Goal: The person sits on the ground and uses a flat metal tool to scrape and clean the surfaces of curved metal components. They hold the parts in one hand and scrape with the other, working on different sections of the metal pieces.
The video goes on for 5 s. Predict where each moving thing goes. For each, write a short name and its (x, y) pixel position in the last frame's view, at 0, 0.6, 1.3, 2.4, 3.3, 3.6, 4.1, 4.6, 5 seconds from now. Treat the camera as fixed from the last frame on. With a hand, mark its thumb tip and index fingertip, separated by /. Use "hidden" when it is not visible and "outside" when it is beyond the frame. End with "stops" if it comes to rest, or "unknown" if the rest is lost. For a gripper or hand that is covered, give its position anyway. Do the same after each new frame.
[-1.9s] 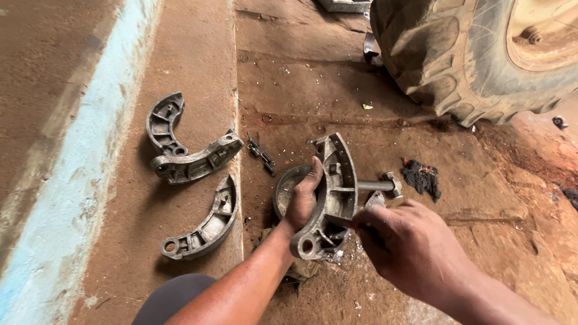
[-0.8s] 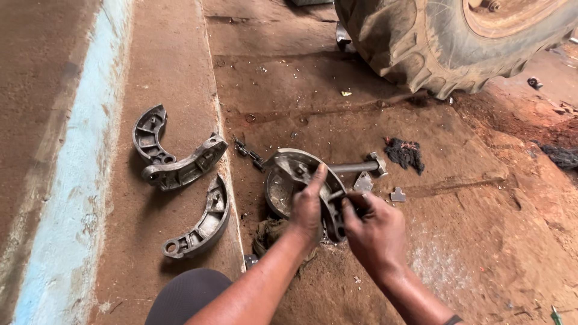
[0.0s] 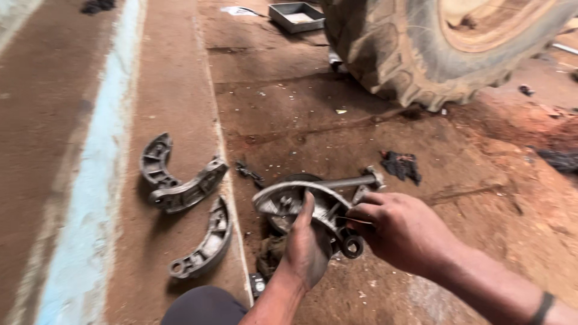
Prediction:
curved metal brake shoe: (322, 206) (344, 215) (341, 209) (336, 206) (334, 206) (331, 204) (332, 206) (329, 204) (334, 211)
flat rusty metal scraper: (358, 221) (370, 203) (368, 194) (355, 207) (355, 199) (355, 198) (356, 201) (354, 201) (354, 197)
left hand: (307, 195)/(343, 196) (320, 195)/(341, 200) (318, 190)/(355, 197) (317, 188)/(355, 202) (315, 191)/(354, 196) (311, 194)/(343, 195) (315, 198)/(339, 198) (311, 195)/(334, 195) (314, 192)/(350, 202)
right hand: (356, 228)/(350, 223) (370, 209)/(362, 204) (356, 199)/(358, 205) (344, 213)/(347, 217) (345, 201)/(341, 211) (345, 197)/(336, 209) (349, 204)/(349, 212) (344, 201)/(343, 216) (344, 202)/(345, 211)

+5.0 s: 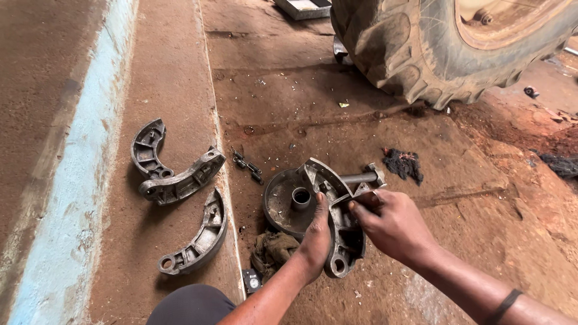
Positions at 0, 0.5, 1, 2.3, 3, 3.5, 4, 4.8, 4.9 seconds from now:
curved metal brake shoe: (341, 213) (344, 213) (347, 222) (338, 206) (334, 204) (335, 202) (332, 200) stops
flat rusty metal scraper: (365, 200) (369, 199) (367, 208) (358, 209) (350, 216) stops
left hand: (321, 192)/(358, 204) (317, 191)/(351, 198) (331, 197)/(354, 212) (323, 185)/(352, 204) (316, 181)/(347, 198) (314, 184)/(341, 196) (310, 184)/(342, 195) (306, 183)/(336, 192) (307, 184)/(336, 193)
right hand: (354, 205)/(353, 214) (357, 205)/(355, 220) (355, 210)/(350, 207) (352, 214)/(345, 212) (343, 221)/(336, 214) (340, 222)/(335, 224) stops

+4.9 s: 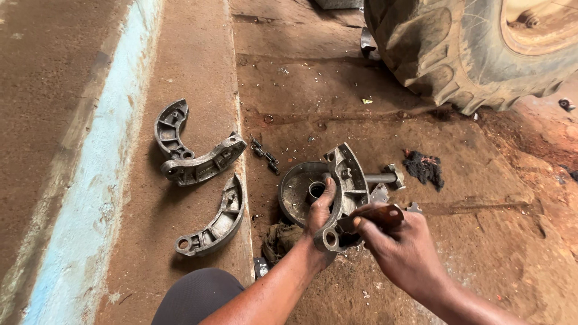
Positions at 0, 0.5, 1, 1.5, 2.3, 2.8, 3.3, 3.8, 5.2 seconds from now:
curved metal brake shoe: (350, 196) (348, 195) (341, 189) (344, 193) (354, 208) (352, 207) (361, 216) (359, 214) (358, 230)
flat rusty metal scraper: (374, 217) (370, 213) (367, 219) (373, 220) (372, 209) (381, 208) (395, 194) (387, 200) (401, 187)
left hand: (328, 180)/(356, 192) (322, 178)/(358, 193) (319, 174)/(352, 185) (327, 174)/(351, 189) (366, 203)/(338, 196) (358, 195)/(345, 201) (351, 194)/(358, 209) (345, 196)/(354, 205) (352, 200)/(374, 207)
right hand: (359, 221)/(352, 224) (361, 215)/(350, 215) (352, 220)/(344, 219) (360, 227)/(350, 230) (361, 230)/(360, 231) (376, 223)/(367, 215) (383, 208)/(378, 206) (373, 211)/(374, 221) (400, 193)/(394, 193)

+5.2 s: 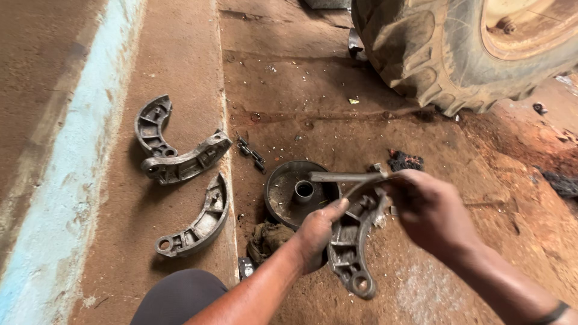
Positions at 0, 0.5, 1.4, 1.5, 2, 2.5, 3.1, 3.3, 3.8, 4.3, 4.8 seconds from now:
curved metal brake shoe: (349, 230) (345, 237) (349, 245) (353, 246) (345, 247) (345, 247) (342, 243) (341, 246) (344, 232) stops
flat rusty metal scraper: (392, 188) (389, 193) (389, 196) (390, 193) (390, 210) (387, 214) (389, 215) (391, 207) (384, 203) (383, 197) (373, 206)
left hand: (344, 200)/(365, 208) (353, 210)/(362, 222) (347, 200)/(370, 213) (351, 205)/(369, 222) (348, 201)/(368, 223) (350, 206)/(365, 224) (347, 197)/(368, 221) (348, 201)/(367, 222) (346, 197)/(361, 195) (340, 198)/(354, 189) (339, 198)/(355, 189)
right hand: (390, 194)/(385, 194) (377, 205)/(373, 204) (375, 199)/(379, 204) (379, 191)/(377, 199) (380, 224)/(372, 217) (376, 223)/(368, 215) (376, 224)/(369, 217) (378, 218)/(370, 208) (373, 211)/(365, 201) (373, 205)/(368, 198) (368, 211)/(362, 202)

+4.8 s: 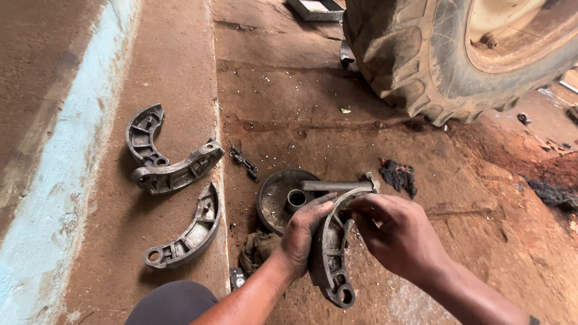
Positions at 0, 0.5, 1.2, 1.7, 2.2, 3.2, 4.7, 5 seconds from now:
curved metal brake shoe: (332, 235) (336, 243) (333, 234) (334, 236) (330, 233) (332, 229) (325, 243) (324, 244)
flat rusty metal scraper: (363, 211) (367, 199) (367, 205) (368, 202) (376, 191) (376, 202) (374, 224) (386, 210)
left hand: (328, 204)/(345, 194) (334, 204)/(350, 206) (327, 204)/(341, 199) (329, 204)/(346, 202) (325, 198)/(347, 207) (329, 212)/(333, 199) (331, 214)/(343, 227) (330, 213)/(346, 227)
right hand: (358, 216)/(352, 208) (356, 212)/(353, 207) (362, 209)/(355, 199) (361, 212)/(356, 206) (388, 192)/(383, 188) (369, 198)/(368, 198) (364, 232)/(353, 224) (377, 219)/(375, 220)

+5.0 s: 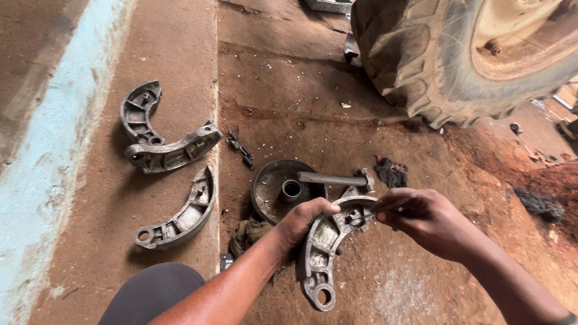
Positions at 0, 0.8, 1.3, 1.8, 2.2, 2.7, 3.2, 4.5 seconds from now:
curved metal brake shoe: (324, 238) (329, 235) (327, 246) (327, 234) (324, 232) (324, 223) (322, 221) (324, 214)
flat rusty metal scraper: (388, 209) (376, 204) (372, 199) (354, 210) (358, 204) (342, 222) (342, 224) (349, 211)
left hand: (333, 207)/(347, 223) (336, 205)/(348, 219) (338, 203)/(355, 225) (328, 195)/(350, 210) (329, 194)/(349, 206) (326, 194)/(346, 206) (325, 190)/(347, 205) (319, 188)/(337, 203)
right hand: (379, 217)/(377, 217) (366, 210)/(359, 202) (363, 213)/(358, 208) (342, 223)/(339, 223) (351, 219)/(343, 210) (334, 238)/(331, 230) (334, 240)/(322, 231) (342, 224)/(338, 221)

